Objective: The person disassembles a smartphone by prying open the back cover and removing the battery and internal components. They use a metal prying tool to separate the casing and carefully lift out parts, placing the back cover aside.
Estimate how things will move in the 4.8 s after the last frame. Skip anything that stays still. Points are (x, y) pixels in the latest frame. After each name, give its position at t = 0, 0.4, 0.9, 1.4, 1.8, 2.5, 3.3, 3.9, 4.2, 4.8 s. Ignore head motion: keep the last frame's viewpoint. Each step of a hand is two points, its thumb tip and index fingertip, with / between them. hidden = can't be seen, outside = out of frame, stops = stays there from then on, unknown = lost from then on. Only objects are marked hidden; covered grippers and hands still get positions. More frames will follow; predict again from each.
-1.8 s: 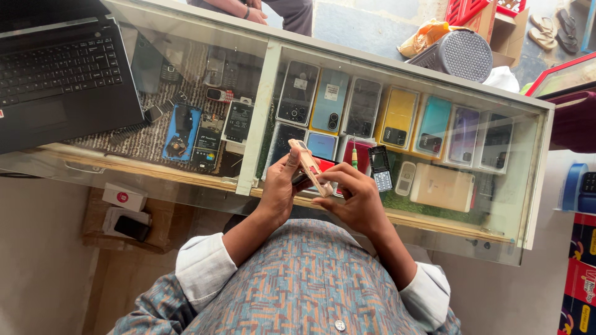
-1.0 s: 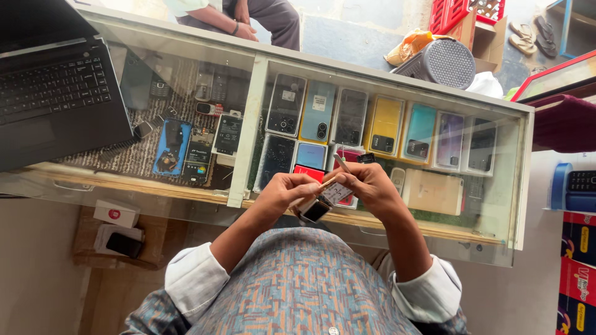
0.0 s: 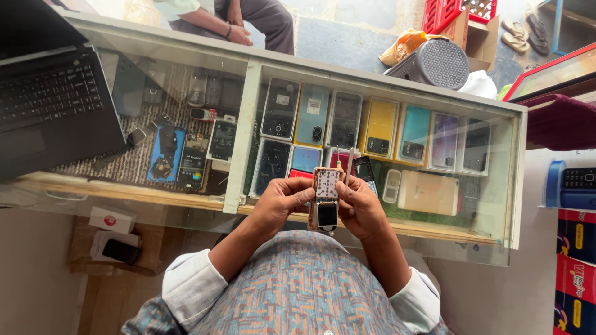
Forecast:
phone circuit board with screen: (327, 197) (323, 202) (322, 205) (325, 209) (323, 212) (320, 207) (300, 187) (295, 195) (296, 200) (279, 190)
peach phone housing frame: (316, 199) (312, 204) (311, 207) (312, 212) (311, 214) (309, 208) (323, 190) (376, 185) (369, 181) (361, 175)
metal prying tool: (350, 166) (346, 172) (345, 170) (344, 174) (341, 173) (343, 172) (345, 170) (398, 166) (388, 169) (362, 179)
white keypad membrane sheet: (327, 183) (322, 189) (321, 191) (326, 194) (322, 197) (319, 192) hidden hidden hidden hidden
left hand: (312, 191)/(322, 187) (308, 184)/(315, 182) (308, 186)/(317, 187) (314, 193)/(320, 191) (309, 190)/(318, 193) (304, 184)/(318, 187) (303, 179)/(318, 177) (288, 181)/(319, 185) (288, 184)/(321, 186) (270, 175)/(296, 171)
right hand: (342, 182)/(329, 177) (332, 188)/(329, 188) (334, 184)/(327, 189) (326, 192)/(319, 188) (325, 192)/(317, 190) (339, 184)/(322, 189) (332, 182)/(324, 177) (389, 175)/(381, 170) (377, 170)/(379, 164) (349, 187)/(346, 183)

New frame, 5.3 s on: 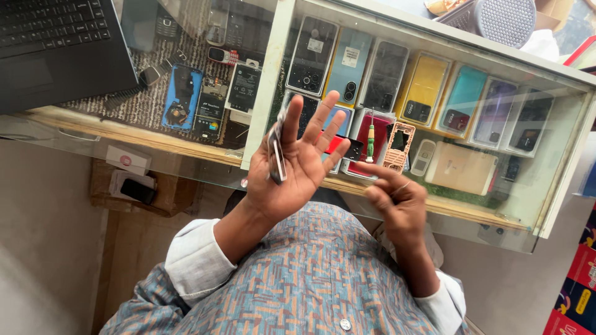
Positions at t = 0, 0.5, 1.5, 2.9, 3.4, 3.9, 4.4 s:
phone circuit board with screen: (277, 149) (286, 132) (252, 114) (213, 133) (223, 132) (237, 136) (244, 136)
peach phone housing frame: (398, 148) (398, 148) (398, 148) (363, 49) (383, 58) (406, 68) (414, 70)
metal prying tool: (399, 190) (312, 211) (439, 157) stops
small white label sticker: hidden hidden (246, 103) (215, 125) (224, 121) (240, 126) (247, 125)
left hand: (277, 119)/(297, 99) (277, 123)/(296, 93) (239, 109)/(252, 87) (196, 127)/(232, 122) (212, 123)/(241, 120) (231, 126)/(256, 126) (246, 130)/(262, 124)
right hand: (366, 189)/(364, 164) (303, 217)/(303, 161) (424, 157)/(443, 149) (365, 58)/(380, 37) (383, 65)/(408, 40) (402, 74)/(413, 70) (408, 82)/(415, 79)

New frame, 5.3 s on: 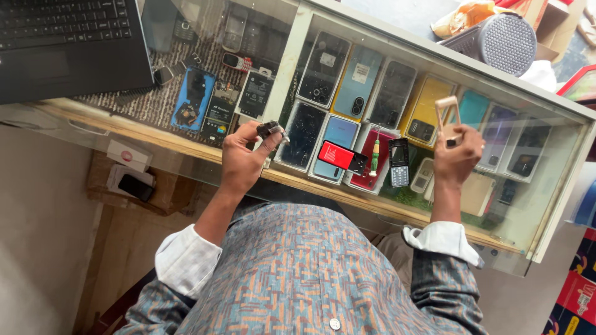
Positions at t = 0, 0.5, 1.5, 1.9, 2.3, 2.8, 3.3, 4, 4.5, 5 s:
phone circuit board with screen: (271, 131) (314, 133) (349, 157) (350, 156) (355, 153) (366, 157) (370, 168) (371, 180) (352, 161) (356, 163)
small white label sticker: hidden hidden (357, 153) (358, 153) (363, 148) (370, 157) (378, 166) (386, 202) (439, 190) (408, 205)
left hand: (281, 135)/(278, 132) (323, 140)/(319, 128) (345, 154)/(343, 148) (345, 153)/(343, 148) (350, 152)/(347, 147) (360, 161)/(355, 154) (366, 168)/(363, 163) (368, 176)/(364, 175) (347, 160)/(344, 157) (351, 161)/(349, 156)
right hand: (440, 123)/(458, 117) (366, 137)/(372, 129) (383, 143)/(376, 143) (379, 148)/(375, 151) (367, 159)/(371, 152) (375, 155)/(382, 156) (375, 166)/(384, 170) (392, 197)/(396, 202) (439, 193)/(443, 193) (411, 201)/(414, 203)

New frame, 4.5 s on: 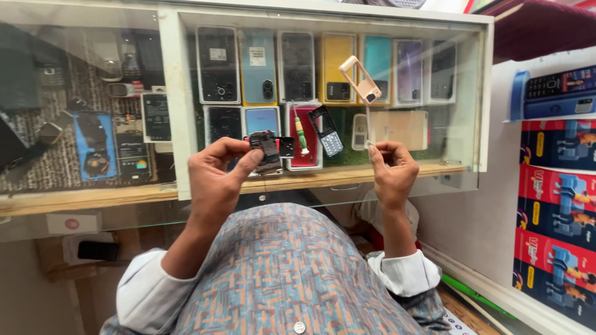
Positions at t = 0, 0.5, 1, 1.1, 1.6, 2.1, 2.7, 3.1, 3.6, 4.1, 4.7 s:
phone circuit board with screen: (265, 153) (270, 152) (275, 152) (277, 151) (295, 152) (306, 149) (284, 176) (252, 164) (247, 154) (253, 150) (281, 153)
small white label sticker: (370, 144) (352, 167) stops
left hand: (260, 154)/(256, 151) (264, 153)/(262, 149) (266, 152)/(266, 150) (267, 152)/(268, 149) (275, 156)/(281, 147) (212, 129)/(254, 107) (160, 138)/(225, 115) (142, 142)/(208, 114) (123, 149)/(191, 115) (149, 129)/(192, 100) (264, 155)/(273, 162)
right hand: (371, 147)/(374, 145) (354, 162)/(358, 162) (349, 154)/(355, 158) (334, 152)/(342, 156) (304, 153)/(307, 163) (319, 145)/(323, 156) (293, 167)/(262, 151) (255, 155)/(224, 143) (250, 138)/(226, 140) (261, 142)/(236, 140) (294, 145)/(294, 153)

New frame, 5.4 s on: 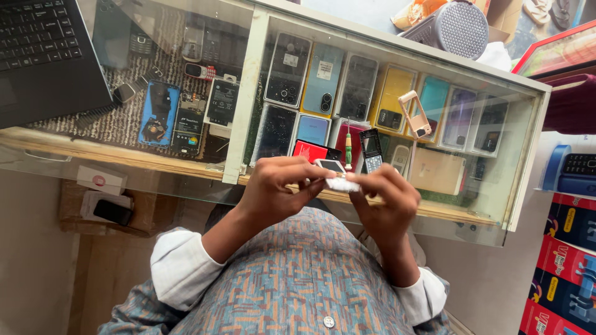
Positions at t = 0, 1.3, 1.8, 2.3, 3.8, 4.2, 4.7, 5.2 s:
phone circuit board with screen: (336, 177) (332, 166) (317, 162) (310, 160) (328, 158) (332, 162) (329, 157) (337, 160)
white keypad membrane sheet: (342, 185) (332, 183) (322, 180) (315, 177) (330, 174) (331, 180) (328, 177) (334, 185)
left hand: (325, 182)/(333, 174) (326, 187)/(325, 178) (316, 182)/(312, 176) (310, 179)/(307, 173) (328, 177)/(324, 172) (330, 179)/(329, 173) (325, 175)/(327, 165) (330, 182)/(333, 165)
right hand: (347, 182)/(351, 175) (346, 180)/(352, 174) (331, 173)/(334, 167) (325, 167)/(325, 162) (340, 162)/(347, 162) (341, 173)/(346, 174) (332, 175)/(342, 171) (342, 186)/(344, 189)

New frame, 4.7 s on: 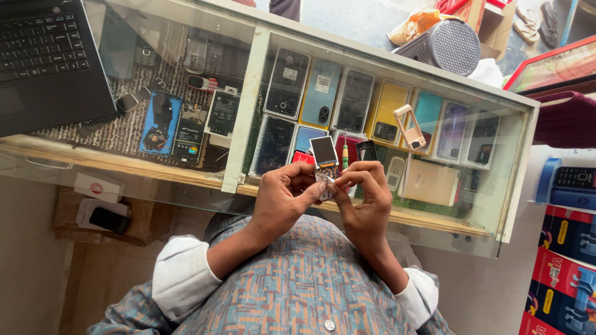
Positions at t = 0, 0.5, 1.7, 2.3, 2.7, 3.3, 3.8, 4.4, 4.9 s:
phone circuit board with screen: (326, 167) (334, 171) (309, 170) (311, 173) (312, 172) (312, 175) (312, 173) (333, 188) (333, 194)
white keypad membrane sheet: (325, 187) (331, 195) (338, 194) (367, 190) (391, 188) (393, 179) (394, 176) (399, 177) (399, 177)
left hand: (323, 185)/(324, 175) (327, 192)/(330, 176) (307, 175)/(315, 178) (305, 170)/(314, 179) (306, 172)/(317, 177) (307, 175)/(318, 178) (306, 174)/(319, 175) (328, 198)/(330, 194) (328, 199)/(334, 198)
right hand: (329, 185)/(338, 181) (339, 195)/(340, 199) (340, 195)/(350, 198) (368, 192)/(371, 203) (391, 189)/(410, 189) (391, 175)/(415, 159) (392, 173)/(400, 172) (364, 167)/(343, 161) (337, 187)/(345, 175)

